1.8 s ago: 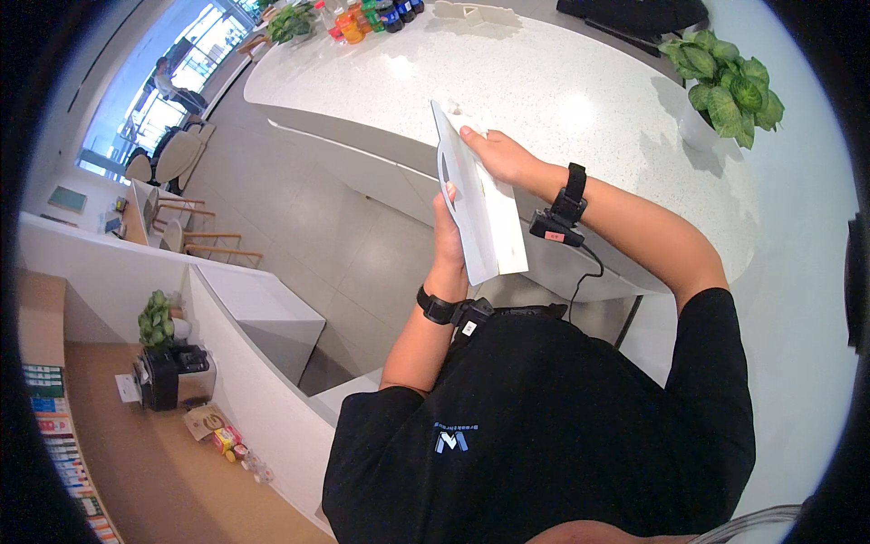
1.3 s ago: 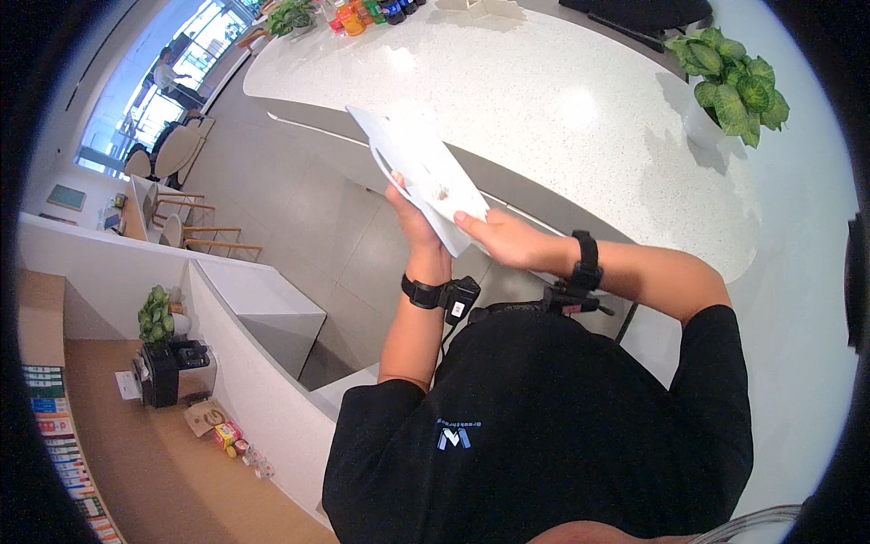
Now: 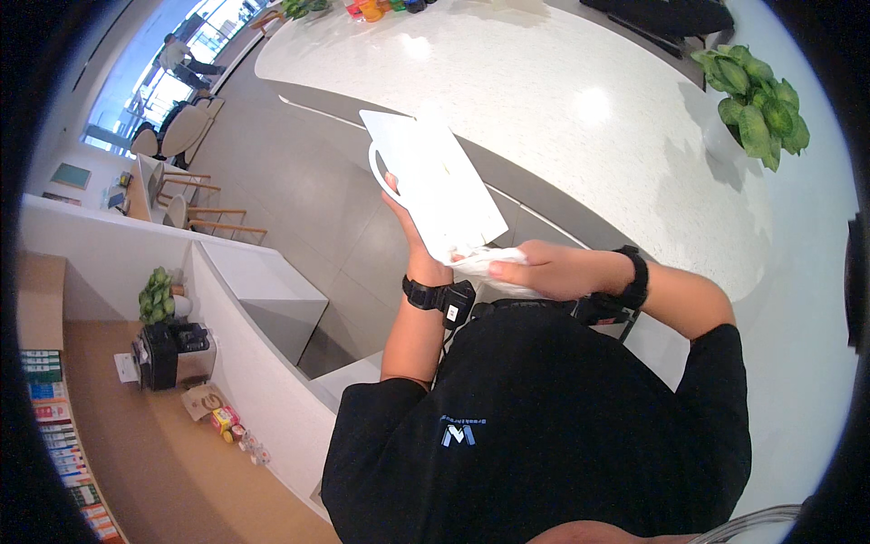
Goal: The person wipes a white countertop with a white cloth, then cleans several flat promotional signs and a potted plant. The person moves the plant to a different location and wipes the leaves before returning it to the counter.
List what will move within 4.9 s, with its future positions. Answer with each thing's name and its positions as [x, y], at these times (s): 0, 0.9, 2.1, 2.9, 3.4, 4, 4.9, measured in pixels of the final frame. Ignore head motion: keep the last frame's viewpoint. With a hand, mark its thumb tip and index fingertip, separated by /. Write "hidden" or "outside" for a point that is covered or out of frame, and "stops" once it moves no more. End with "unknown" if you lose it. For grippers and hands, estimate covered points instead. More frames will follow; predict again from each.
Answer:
white cloth: [487, 264] [608, 235] [627, 181] [644, 47] [629, 56] [628, 32] [627, 31]
blue and white sign with arched top: [432, 184] [449, 150] [547, 184] [578, 46] [583, 57] [591, 27] [593, 23]
left hand: [389, 179]/[426, 154] [476, 155]/[415, 139] [500, 146]/[505, 149] [540, 17]/[540, 19] [550, 31]/[549, 32] [567, 5]/[568, 8] [572, 5]/[572, 7]
right hand: [493, 275]/[495, 285] [609, 195]/[591, 184] [612, 164]/[613, 163] [639, 55]/[650, 56] [632, 63]/[638, 63] [633, 37]/[632, 41] [631, 36]/[632, 38]

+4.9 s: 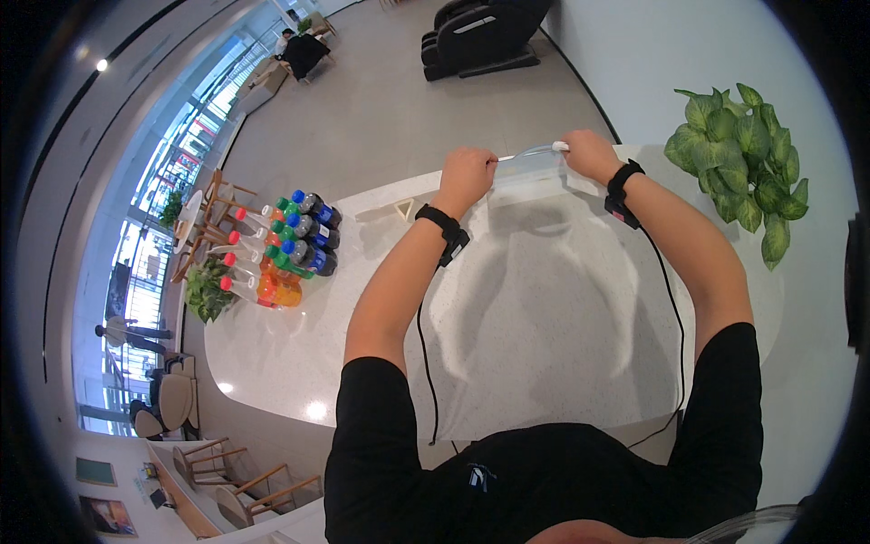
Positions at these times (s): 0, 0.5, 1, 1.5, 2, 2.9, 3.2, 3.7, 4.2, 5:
white cloth: [560, 147] [563, 150] [597, 185] [661, 343] [665, 374] [637, 328] [638, 348] [604, 440] [549, 454] [549, 379]
pink and red hashtag sign: [401, 208] [401, 208] [401, 208] [401, 208] [413, 203] [503, 276] [561, 328] [539, 420] [439, 437] [414, 461]
left hand: [494, 163]/[493, 162] [496, 165]/[494, 164] [432, 187]/[421, 177] [418, 220]/[399, 223] [424, 205]/[407, 213] [487, 279]/[473, 280] [503, 330]/[487, 324] [427, 368]/[479, 343] [422, 415]/[444, 395] [401, 433]/[414, 399]
right hand: [568, 152]/[569, 151] [569, 158]/[571, 156] [597, 192]/[594, 172] [664, 316]/[664, 300] [675, 347]/[674, 334] [609, 335]/[618, 297] [601, 341]/[597, 339] [569, 430]/[572, 409] [539, 444]/[526, 436] [567, 363]/[546, 357]

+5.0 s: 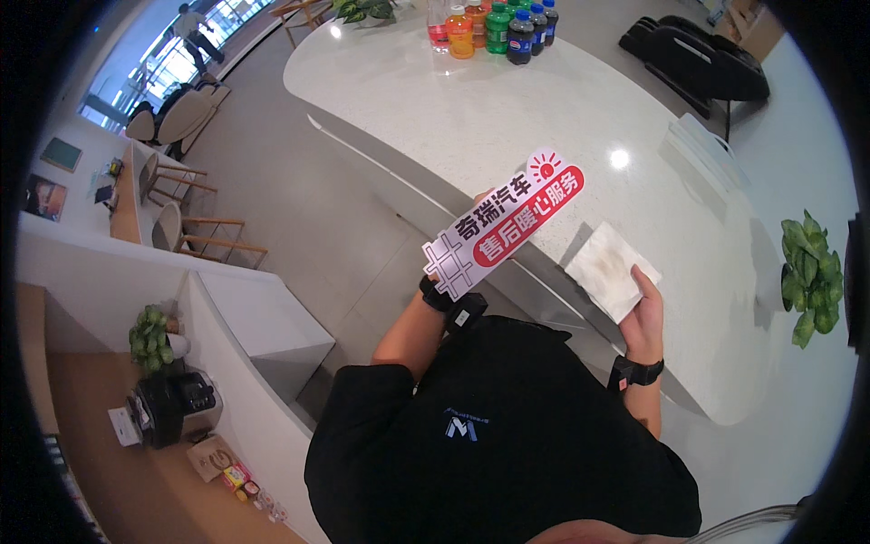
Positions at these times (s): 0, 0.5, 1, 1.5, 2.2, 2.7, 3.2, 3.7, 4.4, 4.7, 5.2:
white cloth: [610, 271] [549, 177] [536, 194] [515, 230] [400, 281] [447, 265] [454, 277] [593, 205] [559, 185] [537, 185] [496, 216]
pink and red hashtag sign: [506, 222] [468, 222] [477, 255] [454, 322] [280, 383] [346, 325] [359, 316] [476, 353] [554, 379] [523, 389] [503, 391]
left hand: [487, 203]/[507, 192] [496, 188]/[529, 201] [498, 197]/[531, 196] [483, 225]/[499, 222] [384, 259]/[372, 250] [390, 221]/[403, 209] [364, 223]/[372, 208] [436, 227]/[477, 219] [484, 244]/[536, 249] [485, 245]/[532, 248] [469, 237]/[512, 231]
right hand: [637, 267]/[618, 254] [555, 211]/[565, 176] [522, 223]/[528, 185] [505, 246]/[490, 224] [413, 303]/[393, 271] [458, 301]/[442, 260] [468, 305]/[453, 283] [611, 211]/[589, 190] [553, 226]/[555, 178] [536, 238]/[529, 188] [502, 273]/[488, 219]

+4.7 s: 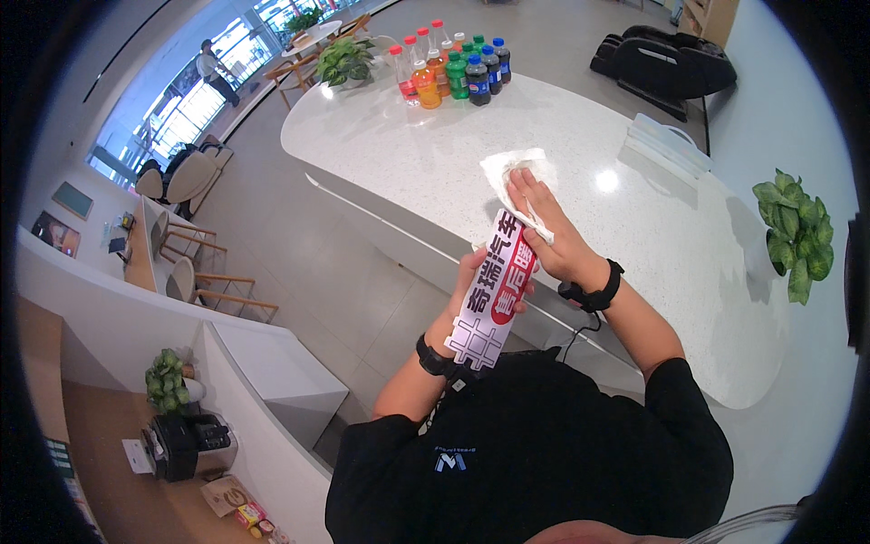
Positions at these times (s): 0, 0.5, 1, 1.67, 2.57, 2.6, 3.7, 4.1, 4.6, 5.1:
white cloth: [517, 181] [482, 211] [466, 262] [541, 269] [592, 285] [592, 285] [576, 260] [459, 263] [519, 264] [505, 195]
pink and red hashtag sign: [498, 279] [490, 272] [456, 239] [438, 246] [450, 248] [449, 248] [457, 255] [454, 219] [474, 250] [491, 285]
left hand: [477, 243]/[524, 244] [463, 240]/[504, 233] [426, 246]/[460, 235] [405, 236]/[439, 220] [417, 230]/[457, 219] [417, 230]/[457, 219] [433, 237]/[468, 233] [443, 236]/[467, 235] [452, 234]/[485, 238] [480, 250]/[508, 254]
right hand: [526, 230]/[510, 184] [496, 265]/[476, 217] [482, 312]/[457, 270] [575, 246]/[547, 253] [577, 335]/[598, 294] [578, 335]/[599, 294] [580, 287]/[577, 262] [473, 300]/[468, 259] [525, 248]/[506, 236] [502, 226]/[504, 188]

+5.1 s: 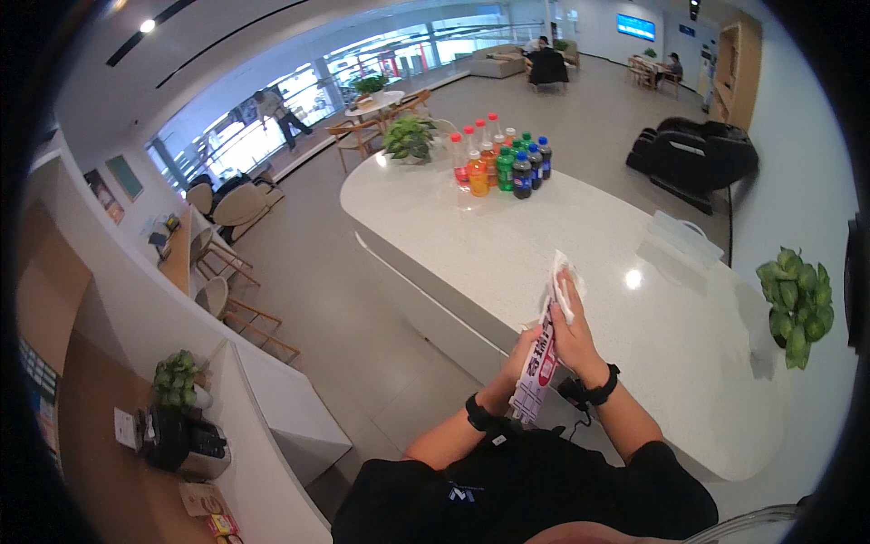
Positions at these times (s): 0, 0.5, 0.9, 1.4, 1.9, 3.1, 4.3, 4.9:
white cloth: [563, 282] [567, 280] [571, 280] [563, 278] [533, 296] [446, 362] [537, 353] [567, 365]
pink and red hashtag sign: [540, 356] [547, 349] [547, 350] [543, 357] [528, 360] [414, 322] [484, 314] [543, 321]
left hand: [534, 325]/[556, 332] [542, 325]/[564, 337] [545, 326]/[565, 337] [542, 330]/[555, 339] [519, 323]/[538, 334] [406, 323]/[415, 321] [466, 303]/[488, 304] [529, 303]/[544, 305]

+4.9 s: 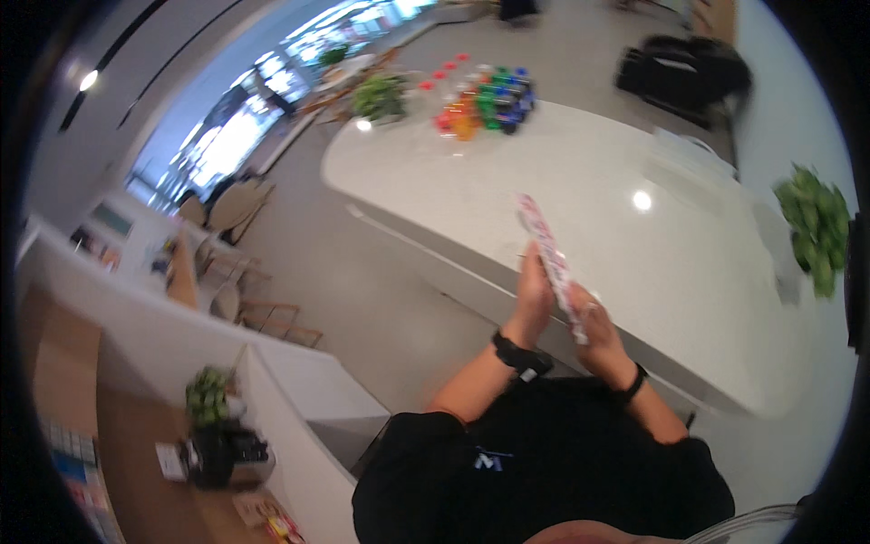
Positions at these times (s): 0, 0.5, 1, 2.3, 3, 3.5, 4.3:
white cloth: [585, 310] [579, 296] [630, 284] [748, 314] [746, 307] [736, 311] [495, 318]
pink and red hashtag sign: [551, 265] [535, 252] [566, 223] [595, 121] stops
left hand: [534, 246]/[551, 245] [523, 261]/[510, 260] [543, 227]/[533, 230] [585, 129]/[577, 130] [591, 138]/[578, 136] [554, 157]/[548, 161] [361, 371]/[373, 382]
right hand: [578, 323]/[574, 290] [591, 285]/[582, 266] [623, 287]/[618, 256] [755, 319]/[751, 301] [756, 312]/[750, 295] [740, 313]/[734, 294] [497, 306]/[487, 298]

